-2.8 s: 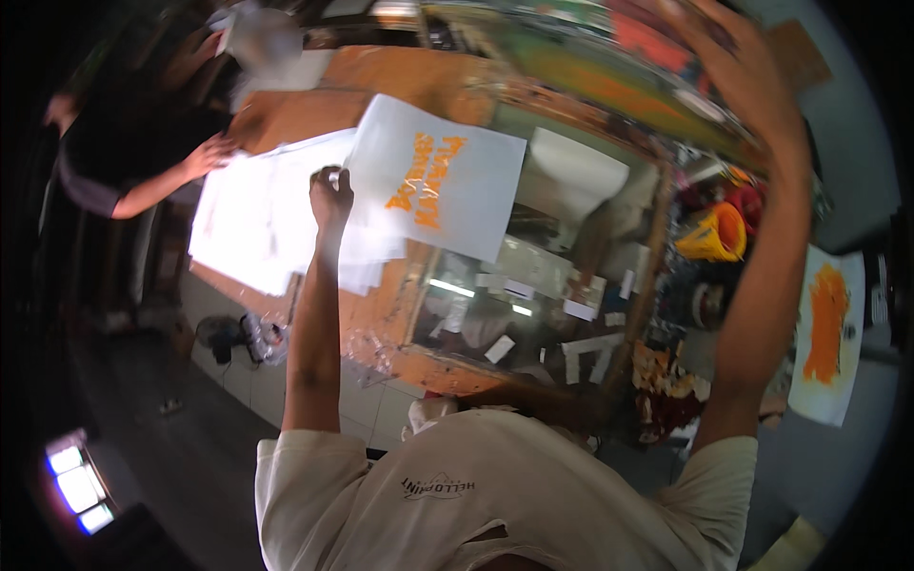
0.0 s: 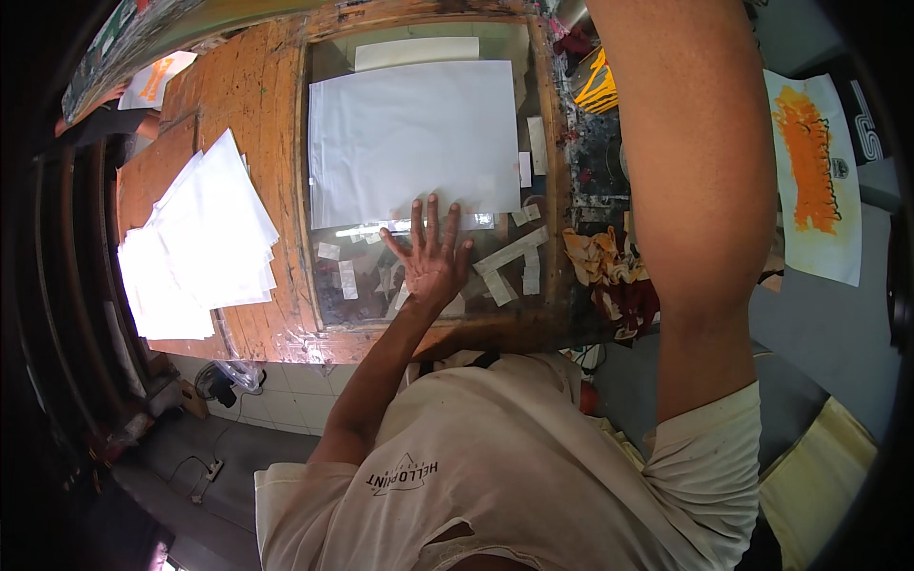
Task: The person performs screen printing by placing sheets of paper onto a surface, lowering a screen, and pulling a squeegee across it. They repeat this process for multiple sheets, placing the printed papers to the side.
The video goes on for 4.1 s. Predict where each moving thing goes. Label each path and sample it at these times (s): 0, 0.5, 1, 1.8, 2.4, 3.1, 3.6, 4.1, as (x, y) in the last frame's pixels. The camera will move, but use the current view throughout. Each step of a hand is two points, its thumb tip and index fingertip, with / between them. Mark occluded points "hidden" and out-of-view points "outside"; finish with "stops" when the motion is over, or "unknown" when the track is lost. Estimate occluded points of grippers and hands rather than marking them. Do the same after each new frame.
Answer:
screen printing frame with orange ink: hidden hidden hidden (411, 125) (409, 123) (379, 127) (228, 68) outside
wooden squeegee: hidden hidden hidden (424, 216) (414, 50) (413, 228) hidden hidden
white paper sheet: hidden (412, 143) (378, 162) hidden hidden hidden (399, 146) (270, 158)

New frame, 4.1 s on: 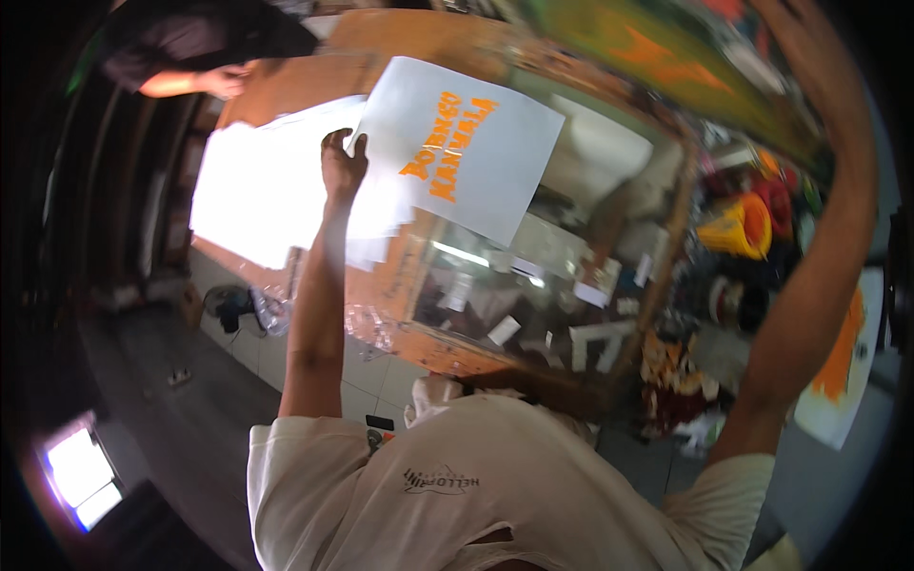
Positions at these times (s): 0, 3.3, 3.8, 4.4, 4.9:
screen printing frame with orange ink: (664, 60) hidden hidden (591, 89) (577, 192)
white paper sheet: (454, 148) outside stops
white paper sheet: hidden (566, 202) (564, 205) (581, 218) hidden
left hand: (364, 138)/(348, 136) (569, 306)/(579, 274) (570, 311)/(580, 278) (548, 270)/(534, 224) (492, 278)/(505, 286)

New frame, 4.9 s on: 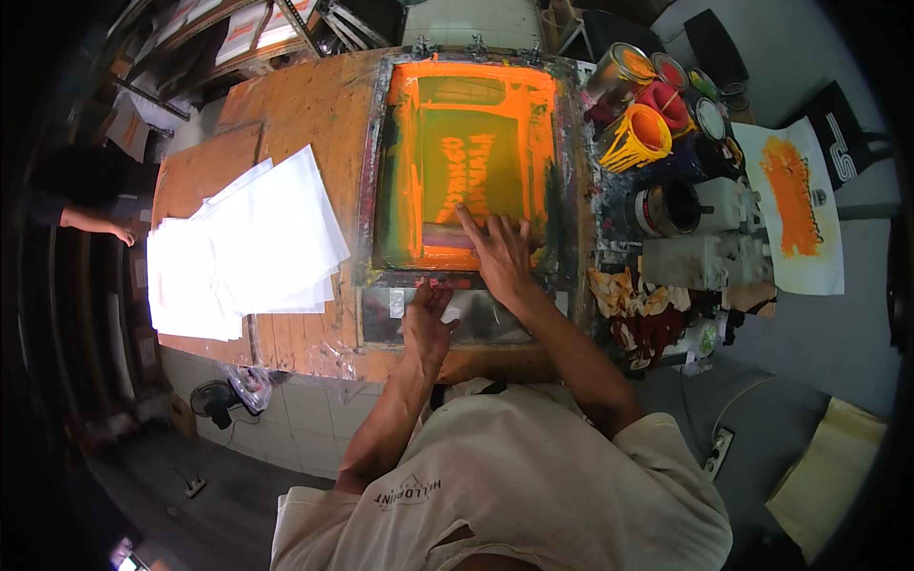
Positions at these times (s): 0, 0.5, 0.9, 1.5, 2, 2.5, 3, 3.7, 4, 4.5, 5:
screen printing frame with orange ink: (468, 171) (466, 166) (462, 168) (457, 148) (415, 41) (458, 8) (456, 25) (489, 30) (479, 33) (446, 41) (460, 41)
wooden squeegee: (478, 237) (475, 143) (472, 93) (478, 233) (490, 74) outside outside outside outside outside outside
white paper sheet: hidden hidden hidden hidden (467, 180) (314, 186) (138, 111) stops
stack of white paper sheets: (280, 236) (280, 236) (280, 236) (280, 236) (280, 236) (280, 236) (280, 236) (280, 236) (279, 237) (276, 235) (222, 251)
left hand: (422, 279)/(438, 282) (423, 282)/(438, 289) (427, 289)/(438, 298) (426, 269)/(432, 267) (389, 194)/(372, 200) (244, 201)/(221, 199) (364, 265)/(332, 259) (241, 269)/(194, 275) (233, 269)/(194, 271) (222, 269)/(208, 258) (197, 268)/(189, 251)
right hand: (485, 241)/(460, 203) (475, 144)/(449, 111) (477, 97)/(456, 71) (467, 253)/(456, 204) outside/(481, 8) outside outside outside outside outside outside

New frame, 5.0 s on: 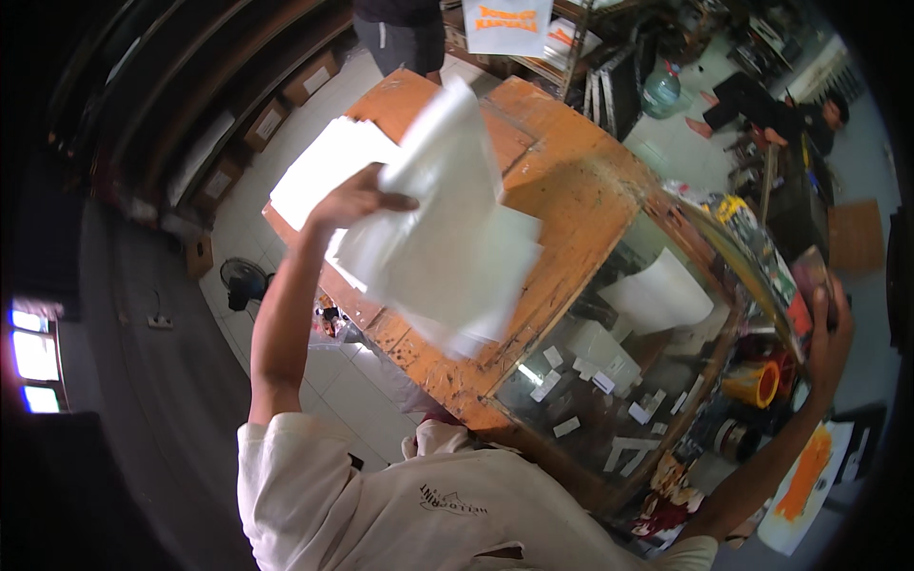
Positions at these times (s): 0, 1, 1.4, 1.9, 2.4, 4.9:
screen printing frame with orange ink: (743, 264) (769, 276) (779, 274) (758, 254) (776, 283) hidden
wooden squeegee: (814, 285) (830, 261) (834, 255) (823, 243) (829, 287) hidden
stack of white paper sheets: (436, 221) (495, 163) (557, 202) (507, 241) stops
white paper sheet: hidden hidden hidden hidden (525, 245) (640, 333)
left hand: (394, 209)/(389, 182) (450, 102)/(442, 74) (467, 113)/(432, 104) (437, 180)/(423, 157) (571, 303)/(566, 296) (612, 420)/(627, 393)
right hand: (822, 290)/(829, 274) (831, 261)/(828, 264) (835, 248)/(830, 253) (831, 258)/(836, 245) (823, 256)/(826, 264) unknown

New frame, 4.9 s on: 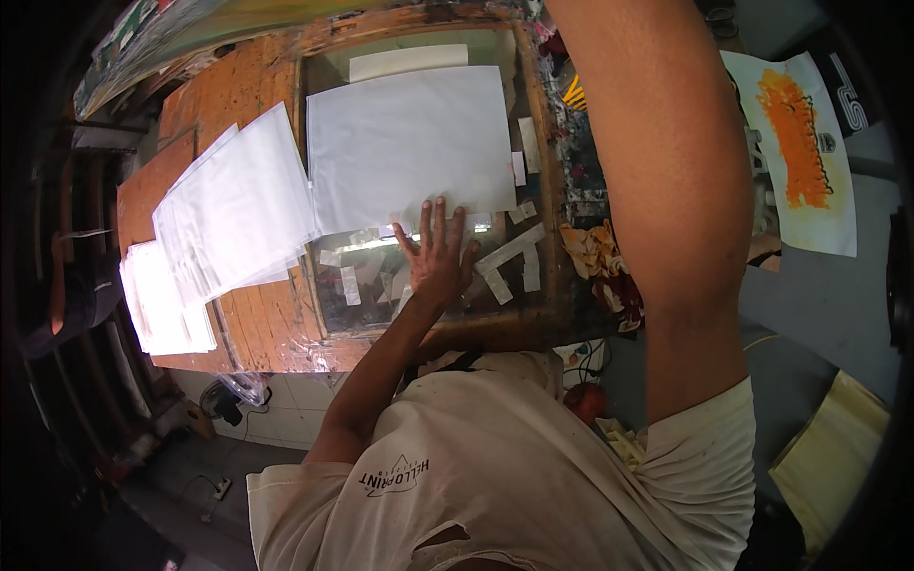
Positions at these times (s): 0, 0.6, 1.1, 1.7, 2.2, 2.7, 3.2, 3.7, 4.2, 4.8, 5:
screen printing frame with orange ink: hidden hidden (123, 104) (399, 135) (408, 129) (406, 126) (398, 131) (388, 121) (318, 82) outside outside
wooden squeegee: hidden hidden hidden (417, 207) (419, 176) (410, 63) (438, 16) (419, 170) (329, 88) outside outside
white paper sheet: (410, 147) (411, 148) (409, 149) hidden hidden hidden hidden hidden (401, 191) (391, 145) (260, 194)
left hand: (474, 245)/(460, 209) (475, 245)/(458, 209) (487, 255)/(477, 220) (366, 259)/(391, 256) (384, 261)/(402, 257) (382, 269)/(400, 275) (389, 275)/(398, 277) (380, 258)/(393, 263) (327, 182)/(341, 170) (292, 168)/(295, 166) (189, 221)/(181, 224)

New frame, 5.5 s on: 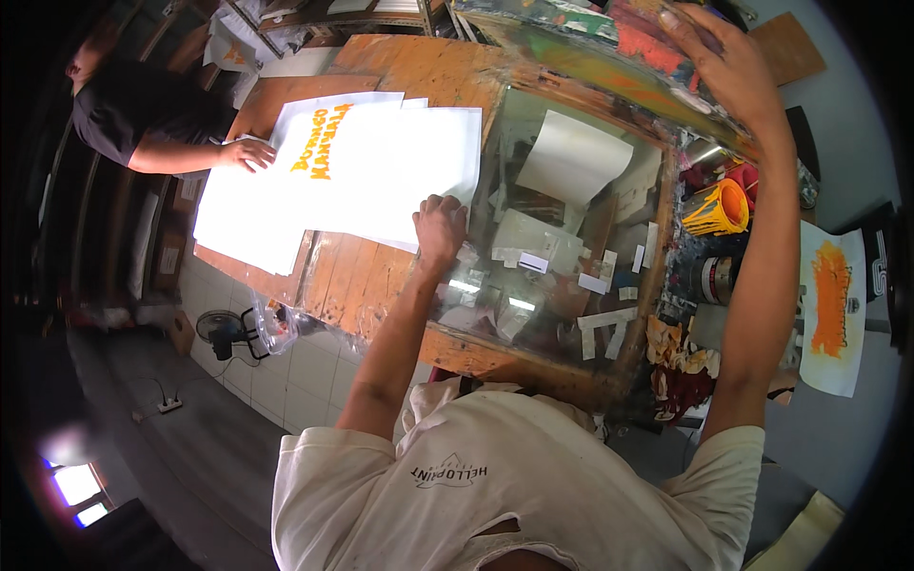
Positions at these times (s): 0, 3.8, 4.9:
screen printing frame with orange ink: (614, 64) (720, 128) (570, 194)
wooden squeegee: (671, 26) hidden (577, 185)
white paper sheet: (407, 178) (563, 204) hidden
left hand: (467, 211)/(458, 206) (583, 311)/(587, 280) (500, 283)/(507, 291)
right hand: (665, 16)/(680, 34) outside/(667, 13) (574, 188)/(565, 152)

